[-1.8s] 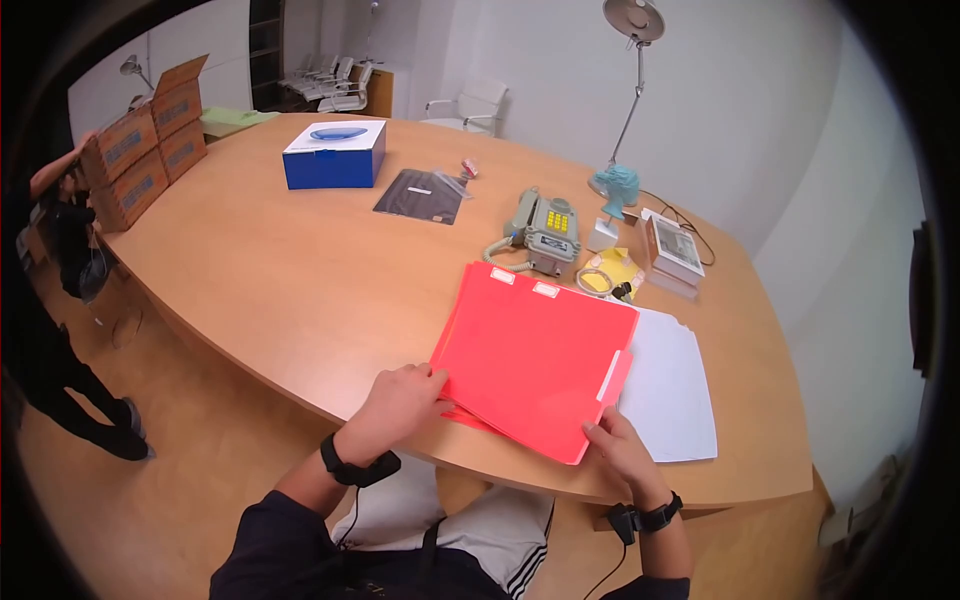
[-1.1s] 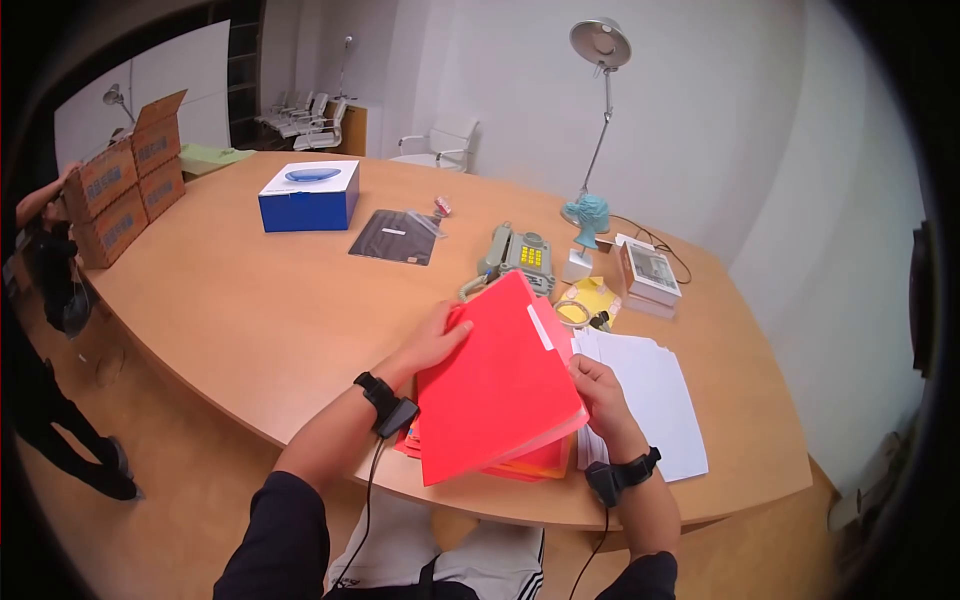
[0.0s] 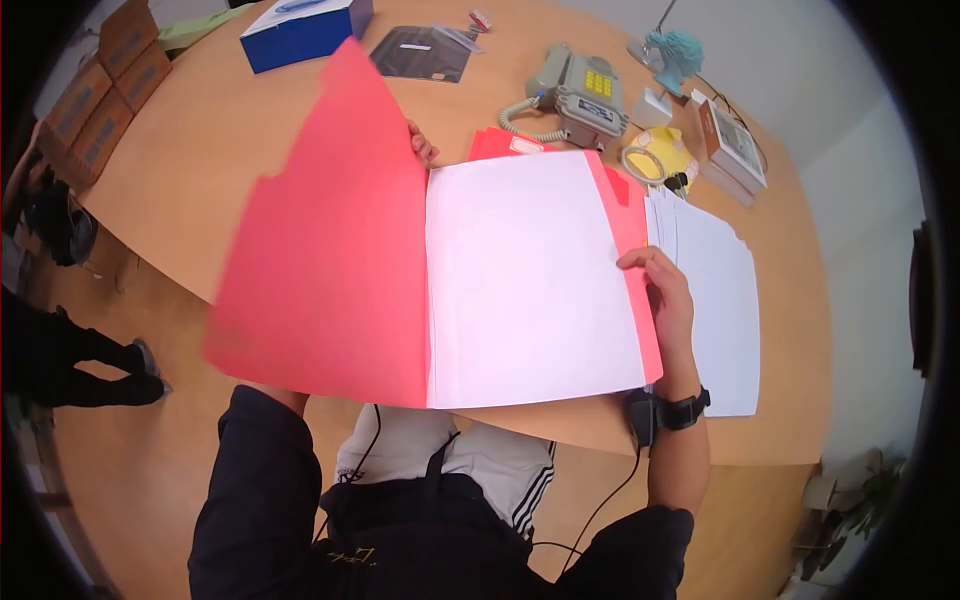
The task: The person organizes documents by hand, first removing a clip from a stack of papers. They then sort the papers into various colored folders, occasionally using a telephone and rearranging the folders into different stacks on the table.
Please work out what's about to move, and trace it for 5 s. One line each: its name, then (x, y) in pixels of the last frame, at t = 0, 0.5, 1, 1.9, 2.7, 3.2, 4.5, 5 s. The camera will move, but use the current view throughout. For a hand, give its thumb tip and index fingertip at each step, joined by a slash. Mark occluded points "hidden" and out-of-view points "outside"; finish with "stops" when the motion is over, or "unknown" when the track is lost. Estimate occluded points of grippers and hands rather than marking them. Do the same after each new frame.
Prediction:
red folder: (429, 270) (406, 268) (421, 272) (560, 239) (527, 266) (514, 255) (515, 241) (532, 252)
white paper sheets: (533, 282) (513, 280) (542, 273) (749, 317) (703, 306) (713, 307) stops
left hand: (394, 130)/(417, 134) (385, 123)/(402, 143) (377, 115)/(396, 142) (449, 125)/(446, 133) (451, 146)/(450, 139) (449, 147)/(451, 139) (470, 149)/(478, 134) (492, 169)/(485, 140)
right hand: (638, 274)/(628, 261) (618, 288)/(599, 255) (628, 274)/(623, 283) (782, 328)/(774, 329) (724, 321)/(743, 288) (541, 392)/(537, 333) (512, 366)/(515, 306) (607, 335)/(637, 284)

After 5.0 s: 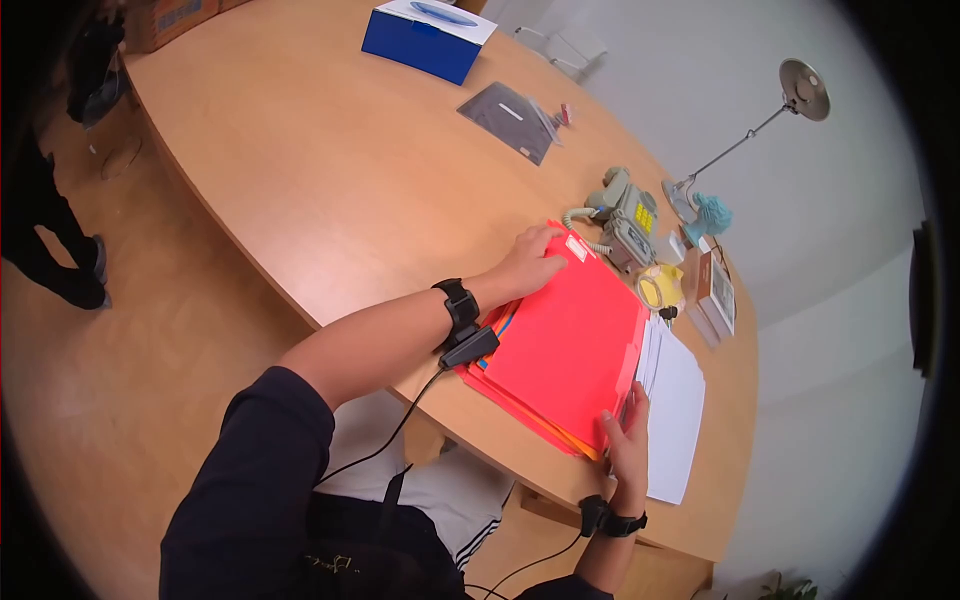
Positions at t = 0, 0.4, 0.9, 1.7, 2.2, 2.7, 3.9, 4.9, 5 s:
left hand: (562, 260)/(560, 233) (564, 264)/(546, 219) stops
right hand: (605, 414)/(632, 383) (612, 409)/(630, 375) (591, 467)/(611, 435) outside/(584, 593) outside/(579, 596) outside/(582, 593) (447, 582)/(465, 597) (383, 591)/outside (393, 582)/outside

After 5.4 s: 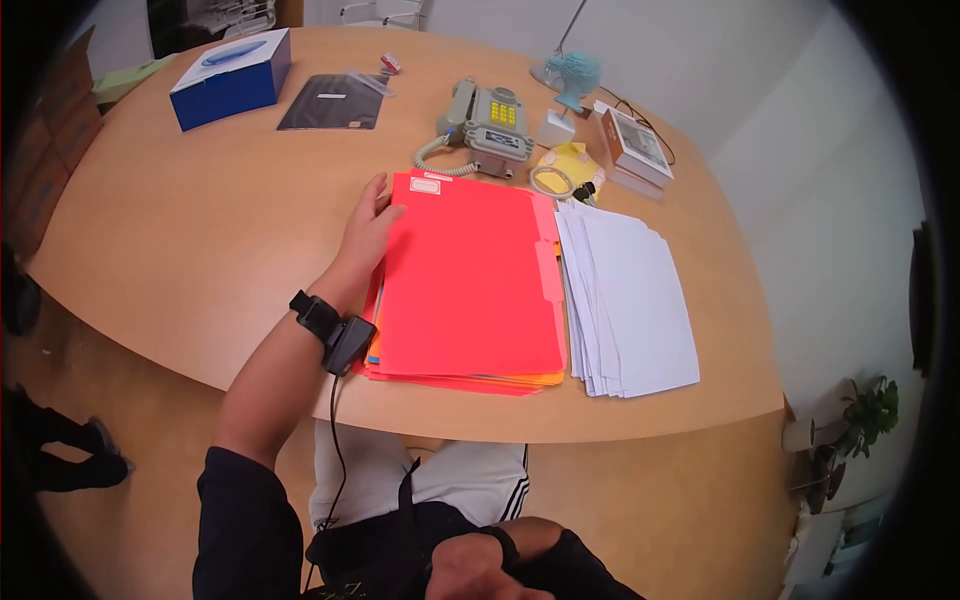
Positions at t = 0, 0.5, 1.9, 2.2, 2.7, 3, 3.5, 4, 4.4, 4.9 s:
left hand: (401, 204)/(384, 176) (400, 207)/(386, 176) (449, 419)/(491, 365) outside outside (460, 497)/(505, 490) (508, 465)/(523, 455) (526, 447)/(507, 446) (503, 406)/(502, 398) (505, 421)/(496, 416)
right hand: (425, 574)/outside (473, 595)/outside (561, 436)/(576, 404) (563, 420)/(572, 390) (560, 435)/(570, 406) (558, 440)/(566, 410) (549, 453)/(563, 427) (525, 452)/(543, 422) (562, 441)/(563, 401) (556, 444)/(554, 401)

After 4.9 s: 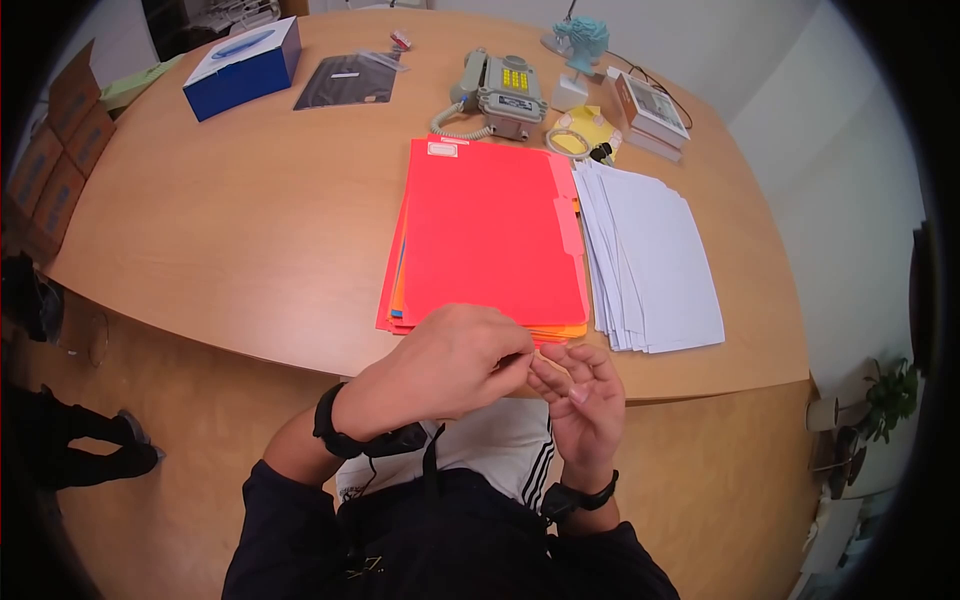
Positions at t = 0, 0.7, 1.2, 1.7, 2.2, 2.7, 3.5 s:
red folder: (492, 229) (492, 229) (492, 229) (492, 229) (496, 231) (459, 232) (325, 227)
stack of colored folders: (487, 246) (487, 246) (487, 246) (487, 246) (491, 247) (459, 249) (323, 248)
left hand: (524, 362)/(516, 359) (518, 349)/(506, 347) (507, 323)/(505, 318) (514, 329)/(527, 321) (426, 303)/(411, 266) (401, 335)/(381, 283) (348, 334)/(318, 270)
right hand: (577, 390)/(575, 346) (591, 405)/(587, 350) (592, 379)/(588, 339) (582, 377)/(579, 345) (581, 302)/(588, 257) (547, 289)/(547, 248) (430, 271)/(419, 236)

